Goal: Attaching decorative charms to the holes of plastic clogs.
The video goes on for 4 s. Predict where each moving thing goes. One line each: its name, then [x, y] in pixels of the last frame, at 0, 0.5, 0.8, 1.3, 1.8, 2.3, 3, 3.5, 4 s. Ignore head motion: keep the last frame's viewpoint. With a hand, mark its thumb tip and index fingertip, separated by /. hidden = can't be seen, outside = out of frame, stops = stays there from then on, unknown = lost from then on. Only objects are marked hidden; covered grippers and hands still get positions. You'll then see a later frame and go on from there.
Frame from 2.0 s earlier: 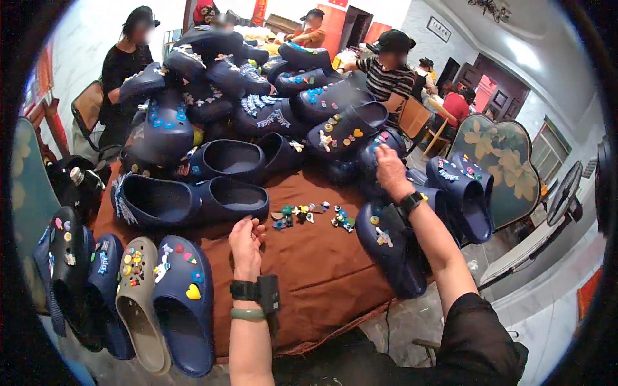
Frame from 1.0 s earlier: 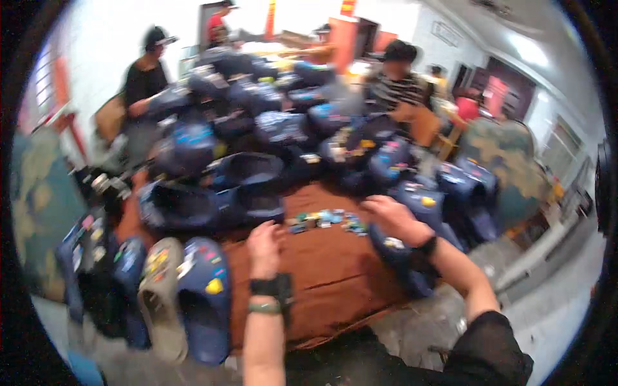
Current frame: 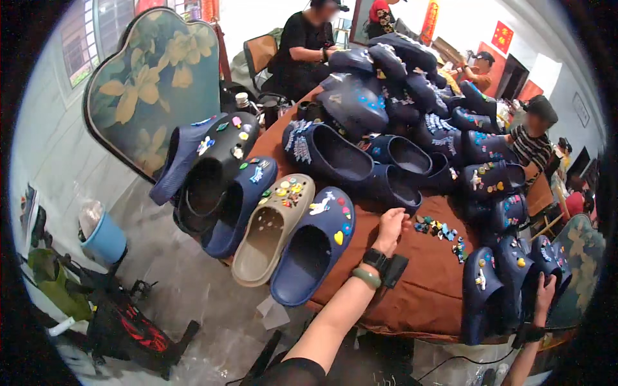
navy clog with blue lettering charm: [545, 265] [548, 258] [488, 266] [430, 263] [438, 265] [496, 263] [546, 274] [513, 281] [513, 281]
navy clog with yellow heart charm: [515, 274] [515, 274] [515, 274] [515, 274] [515, 274] [515, 274] [515, 274] [523, 268] [461, 246]
left hand: [400, 212]/[404, 209] [391, 213]/[394, 210] [404, 214]/[406, 216] [419, 228]/[417, 222] [420, 224]/[415, 213] [436, 253]/[438, 238] [433, 256]/[430, 246] [433, 258]/[430, 249] [416, 219]/[422, 216]
right hand: [541, 275]/[546, 273] [529, 269]/[533, 267] [474, 286]/[476, 273] [408, 273]/[409, 270] [411, 269]/[418, 263] [466, 286]/[485, 271] [533, 276]/[546, 271] [511, 269]/[516, 281] [444, 267]/[447, 270]

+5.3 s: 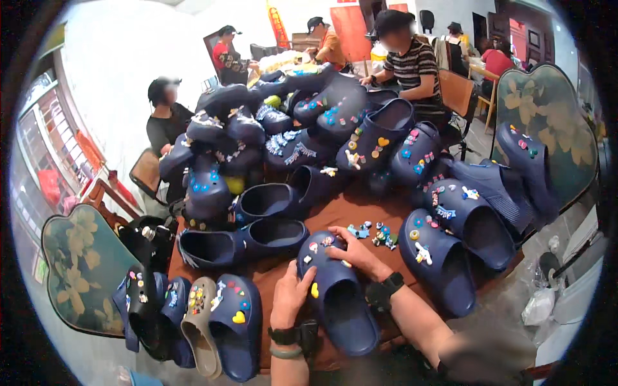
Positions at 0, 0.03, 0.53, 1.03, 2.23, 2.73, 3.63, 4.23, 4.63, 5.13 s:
navy clog with yellow heart charm: [335, 288] [333, 288] [341, 284] [349, 287] [345, 297] stops
left hand: [312, 271]/[299, 265] [311, 271]/[301, 265] [309, 270]/[305, 252] [294, 257]/[299, 252] [312, 263]/[309, 264] [300, 244]/[300, 251] [323, 255]/[315, 250] [318, 260]/[315, 249] [323, 260]/[311, 258] [327, 258]/[314, 256]
right hand: [325, 253]/[329, 230] [324, 254]/[328, 230] [330, 247]/[328, 230] [340, 251]/[341, 234] [334, 256]/[326, 246] [344, 229]/[331, 234] [338, 239]/[328, 240] stops

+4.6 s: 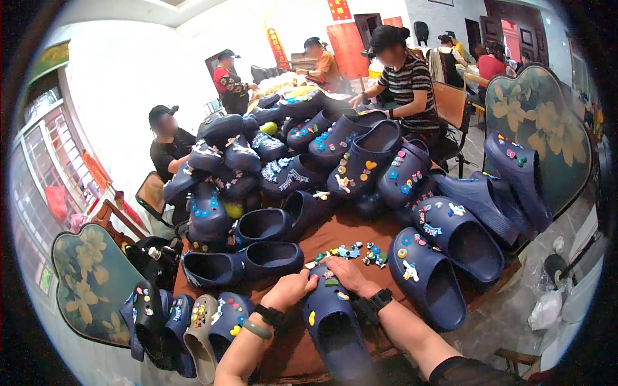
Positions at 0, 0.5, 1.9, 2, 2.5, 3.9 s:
navy clog with yellow heart charm: [333, 317] [333, 316] [334, 318] [336, 317] [340, 316] [347, 315]
left hand: [316, 280]/[305, 278] [320, 278]/[307, 276] [331, 275]/[331, 272] [332, 275]/[330, 275] [324, 268]/[326, 270] [297, 262]/[310, 264]
right hand: [329, 263]/[321, 264] [330, 263]/[322, 263] [332, 256]/[324, 262] [332, 256]/[324, 263] [327, 262]/[319, 259] [342, 254]/[334, 257]

